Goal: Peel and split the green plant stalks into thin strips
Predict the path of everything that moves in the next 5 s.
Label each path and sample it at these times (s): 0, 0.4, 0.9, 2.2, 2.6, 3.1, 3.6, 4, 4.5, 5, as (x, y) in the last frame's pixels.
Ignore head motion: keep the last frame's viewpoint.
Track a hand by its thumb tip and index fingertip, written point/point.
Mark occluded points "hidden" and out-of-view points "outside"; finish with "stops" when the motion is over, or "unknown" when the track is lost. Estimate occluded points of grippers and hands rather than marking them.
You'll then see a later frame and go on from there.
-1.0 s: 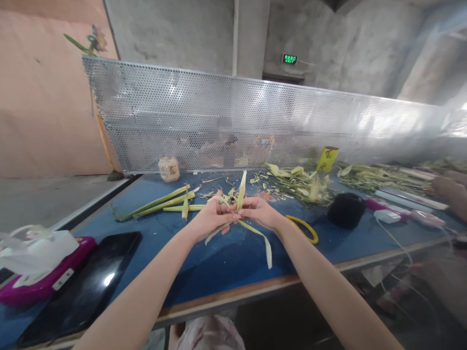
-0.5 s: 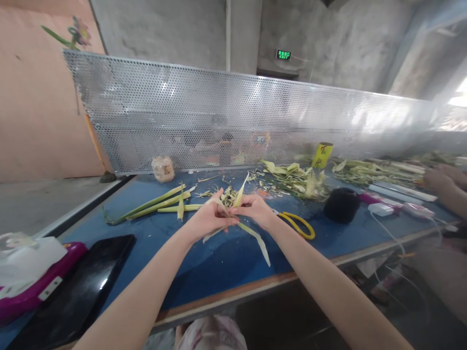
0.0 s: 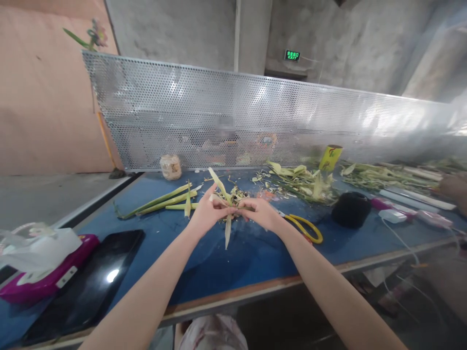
pale green leafy stalk piece: (231, 206) (231, 205) (232, 203) (235, 202) (236, 202) (237, 203) (234, 201) (236, 201) stops
left hand: (238, 208)/(219, 184) (238, 206)/(227, 191) (235, 204)/(228, 191) (236, 205)/(212, 185) (237, 203)/(214, 185) (238, 206)/(218, 183) (233, 203)/(217, 188) (236, 208)/(214, 185) (241, 209)/(217, 182) (237, 199)/(223, 185)
right hand: (238, 211)/(241, 216) (241, 207)/(241, 215) (240, 210)/(233, 207) (235, 206)/(238, 207) (235, 204)/(238, 204) (236, 201)/(241, 211) (241, 206)/(235, 205) (239, 206)/(241, 207) (239, 203)/(242, 196) (241, 200)/(244, 199)

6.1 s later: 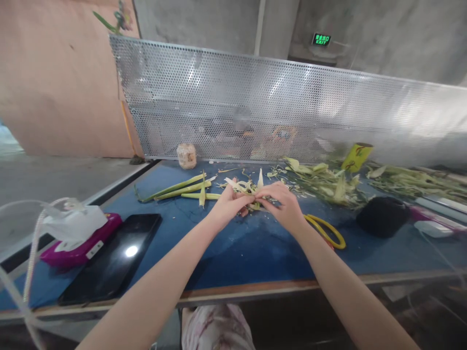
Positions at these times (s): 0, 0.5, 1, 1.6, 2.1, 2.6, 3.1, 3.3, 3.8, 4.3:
left hand: (255, 199)/(239, 177) (257, 199)/(233, 172) (259, 206)/(235, 175) (255, 205)/(231, 172) (252, 204)/(230, 173) (254, 202)/(237, 176) (252, 198)/(236, 177) (250, 197)/(236, 179) (245, 192)/(231, 179) (249, 195)/(240, 182)
right hand: (257, 199)/(256, 201) (260, 196)/(258, 191) (260, 198)/(259, 196) (260, 206)/(261, 209) (254, 207)/(256, 208) (254, 207)/(253, 207) (250, 216)/(251, 209) (251, 214)/(248, 213) (256, 209)/(249, 215) (256, 209)/(248, 210)

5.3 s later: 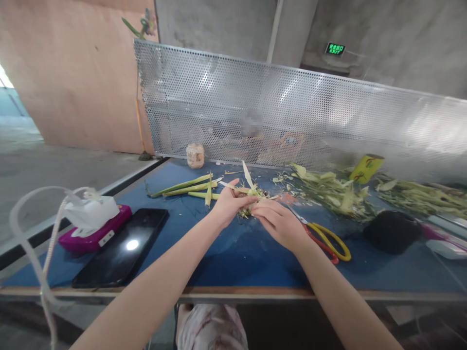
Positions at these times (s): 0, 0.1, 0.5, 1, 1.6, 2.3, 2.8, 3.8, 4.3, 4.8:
pale green leafy stalk piece: (255, 194) (255, 195) (251, 192) (264, 204) (264, 203) (254, 198) (266, 202) (266, 199) (270, 197) (271, 197)
left hand: (259, 199)/(240, 180) (258, 197)/(239, 178) (253, 193)/(233, 175) (267, 213)/(251, 178) (269, 210)/(256, 181) (262, 202)/(242, 169) (266, 208)/(245, 170) (261, 198)/(231, 174) (262, 198)/(227, 177) (266, 212)/(244, 182)
right hand: (259, 215)/(251, 216) (259, 216)/(251, 217) (257, 223)/(250, 225) (267, 199)/(269, 199) (267, 197)/(271, 200) (274, 196)/(274, 208) (265, 201)/(257, 203) (265, 202)/(264, 203) (269, 199)/(266, 199) (269, 197)/(270, 197)

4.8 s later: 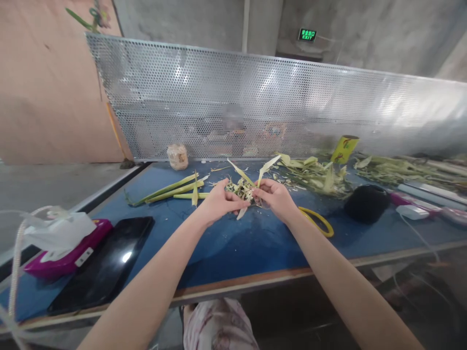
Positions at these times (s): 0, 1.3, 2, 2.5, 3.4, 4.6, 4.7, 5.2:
pale green leafy stalk piece: (255, 189) (251, 198) (245, 189) (246, 191) (251, 192) (248, 192) stops
left hand: (250, 205)/(227, 178) (257, 203)/(249, 182) (244, 187)/(221, 165) (246, 190)/(221, 166) (247, 199)/(232, 175) (251, 196)/(240, 173) stops
right hand: (252, 190)/(253, 189) (254, 188)/(256, 190) (247, 193)/(243, 194) (246, 193)/(245, 196) (247, 196)/(247, 192) (251, 190)/(248, 191) stops

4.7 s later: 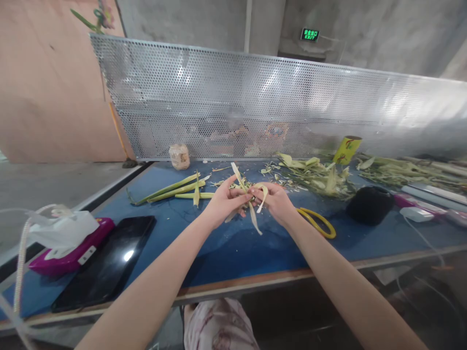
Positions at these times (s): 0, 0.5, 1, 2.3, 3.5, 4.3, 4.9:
left hand: (253, 196)/(242, 175) (256, 198)/(245, 175) (248, 195)/(225, 166) (246, 193)/(229, 170) (244, 191)/(222, 174) (247, 200)/(231, 176) (253, 202)/(240, 177)
right hand: (252, 191)/(250, 192) (252, 189)/(254, 191) (243, 203)/(247, 213) (244, 198)/(245, 197) (250, 195)/(251, 196) (251, 191)/(250, 194) (250, 194)/(256, 197)

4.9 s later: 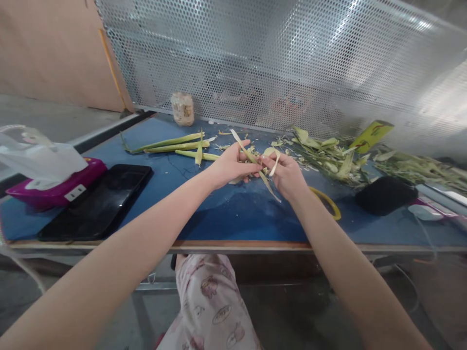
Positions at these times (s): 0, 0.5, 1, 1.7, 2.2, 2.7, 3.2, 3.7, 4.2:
pale green leafy stalk piece: (259, 166) (260, 159) (259, 160) (257, 156) (260, 158) (256, 156) (253, 152) (257, 154) (255, 156)
left hand: (264, 168)/(252, 140) (261, 158)/(242, 133) (258, 159)/(243, 128) (253, 151)/(239, 132) (258, 163)/(248, 137) (256, 158)/(248, 138) (253, 152)/(241, 135) (257, 158)/(245, 134) (259, 162)/(248, 135)
right hand: (263, 158)/(267, 164) (267, 154)/(270, 161) (256, 161)/(258, 164) (265, 154)/(262, 159) (263, 161)/(264, 154) (258, 169)/(264, 158) (261, 164)/(259, 163) (263, 158)/(269, 162) (261, 160)/(268, 161)

